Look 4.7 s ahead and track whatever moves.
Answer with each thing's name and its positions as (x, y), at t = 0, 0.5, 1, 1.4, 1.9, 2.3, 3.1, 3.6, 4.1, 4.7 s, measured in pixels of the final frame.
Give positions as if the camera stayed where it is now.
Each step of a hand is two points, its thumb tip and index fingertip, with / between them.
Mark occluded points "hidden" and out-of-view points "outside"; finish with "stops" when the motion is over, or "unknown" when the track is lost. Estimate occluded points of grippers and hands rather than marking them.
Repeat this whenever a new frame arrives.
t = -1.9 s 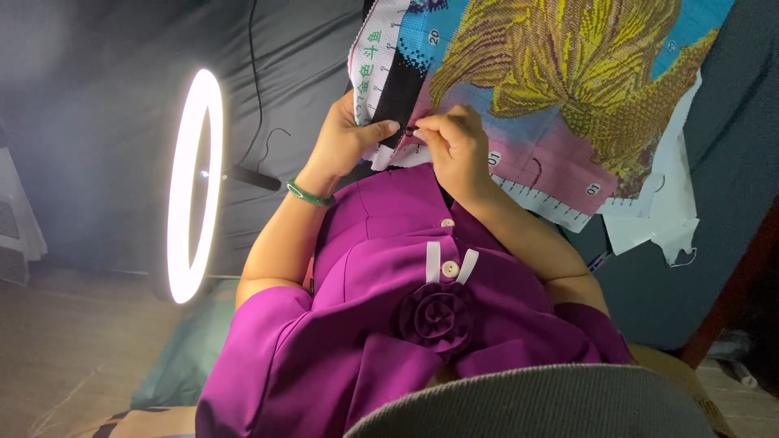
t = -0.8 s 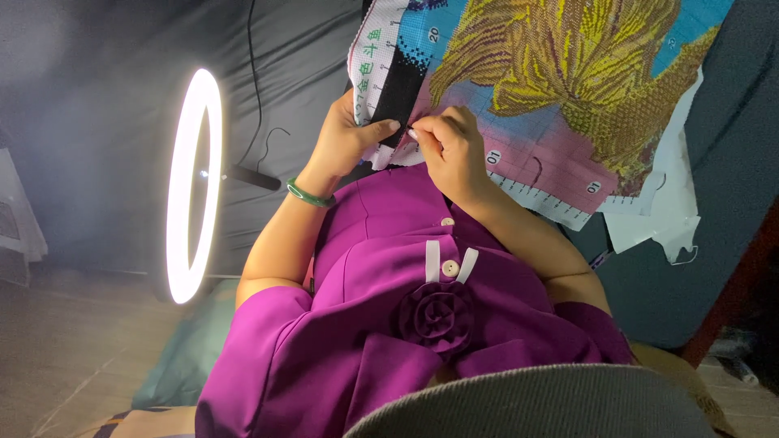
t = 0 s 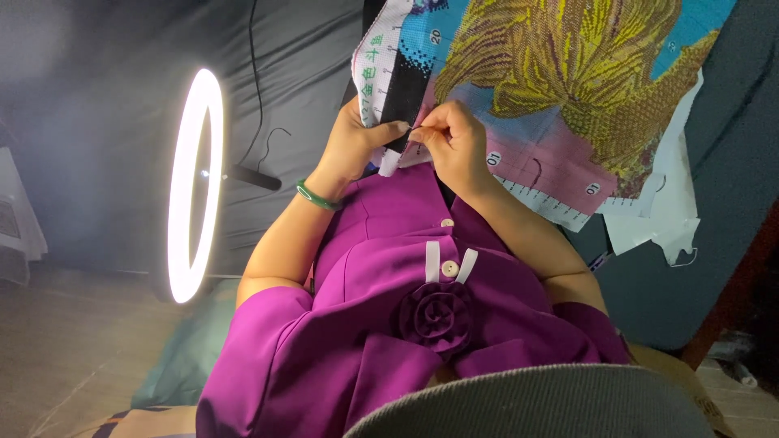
needle with dark thread: (411, 128) (415, 125) (468, 135) (417, 27) (405, 116) (407, 115) (453, 164) (473, 83) (386, 64) (412, 80)
left hand: (410, 130)/(397, 111) (399, 137)/(397, 102) (407, 143)/(410, 101) (395, 126)/(391, 102) (390, 121)/(388, 92) (393, 122)/(391, 92) (393, 121)/(389, 91) (395, 126)/(395, 87) (398, 134)/(397, 67) (401, 129)/(399, 76)
right hand: (408, 127)/(423, 124) (440, 125)/(431, 144) (497, 132)/(488, 160) (431, 14)/(423, 23) (408, 125)/(422, 111) (415, 117)/(417, 126) (472, 181)/(474, 194) (471, 98)/(476, 87) (400, 60)/(399, 68) (431, 73)/(432, 88)

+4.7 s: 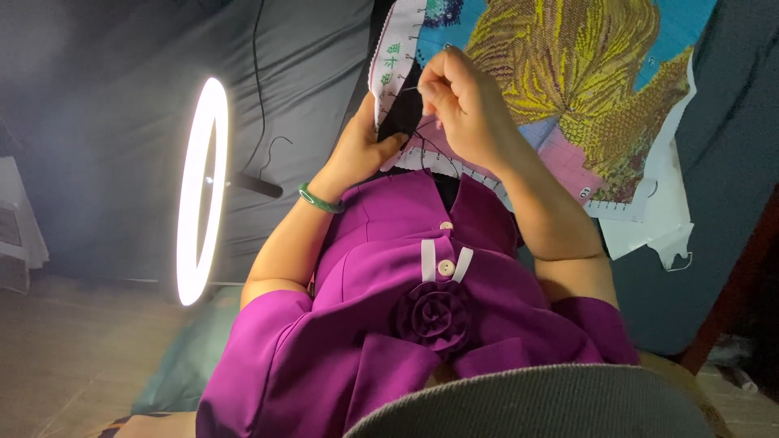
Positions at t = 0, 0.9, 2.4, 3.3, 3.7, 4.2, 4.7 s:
needle with dark thread: (411, 89) hidden (410, 119) stops
left hand: (401, 136)/(398, 85) (404, 138)/(399, 94) (397, 117)/(392, 98) stops
right hand: (429, 82)/(430, 96) outside (418, 122)/(415, 120) (419, 121)/(417, 121) (420, 121)/(417, 119) (417, 119)/(419, 124) (423, 118)/(424, 126)

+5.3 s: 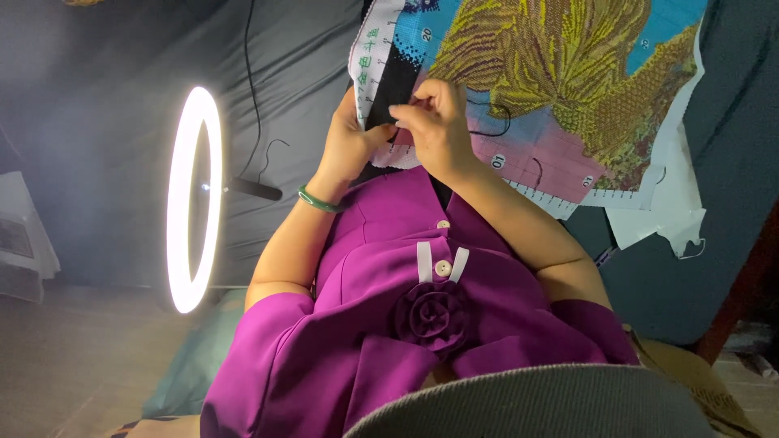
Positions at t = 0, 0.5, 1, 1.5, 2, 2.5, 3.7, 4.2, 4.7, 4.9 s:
needle with dark thread: (399, 118) (580, 137) (731, 138) (407, 112) (406, 117) (407, 118) (515, 129) (677, 130) (406, 121) (405, 123)
left hand: (394, 129)/(384, 91) (390, 126)/(387, 91) (389, 125)/(384, 92) (396, 113)/(393, 92) (394, 114)/(391, 95) (396, 114)/(389, 98) (395, 131)/(388, 100) (389, 133)/(386, 107) (394, 132)/(390, 100) (394, 132)/(388, 100)
right hand: (409, 110)/(395, 113) (649, 178)/(636, 167) (767, 118)/(717, 137) (416, 113)/(418, 114) (416, 120)/(414, 118) (414, 119)/(415, 119) (563, 113)/(546, 131) (760, 143)/(756, 128) (411, 122)/(411, 117) (411, 127)/(410, 124)

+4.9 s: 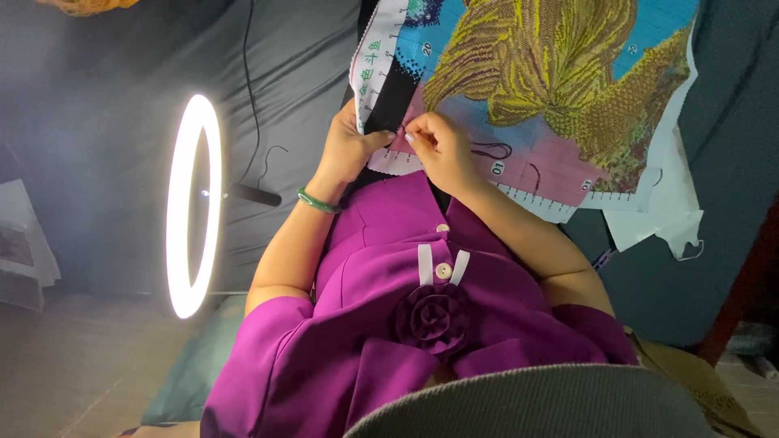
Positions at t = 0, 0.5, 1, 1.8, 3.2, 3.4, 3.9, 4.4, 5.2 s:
needle with dark thread: (403, 130) (404, 128) (407, 125) (409, 121) (680, 131) (465, 116) (403, 129) stops
left hand: (393, 138)/(386, 106) (391, 137)/(386, 108) (401, 121)/(391, 99) (405, 124)/(393, 97) (393, 136)/(386, 108) (392, 137)/(387, 114) (390, 136)/(387, 107) (391, 137)/(387, 109) (392, 130)/(387, 106)
right hand: (409, 134)/(408, 130) (412, 132)/(409, 129) (410, 123)/(415, 125) (404, 121)/(417, 114) (702, 122)/(709, 111) (482, 112)/(477, 113) (411, 131)/(410, 126) stops

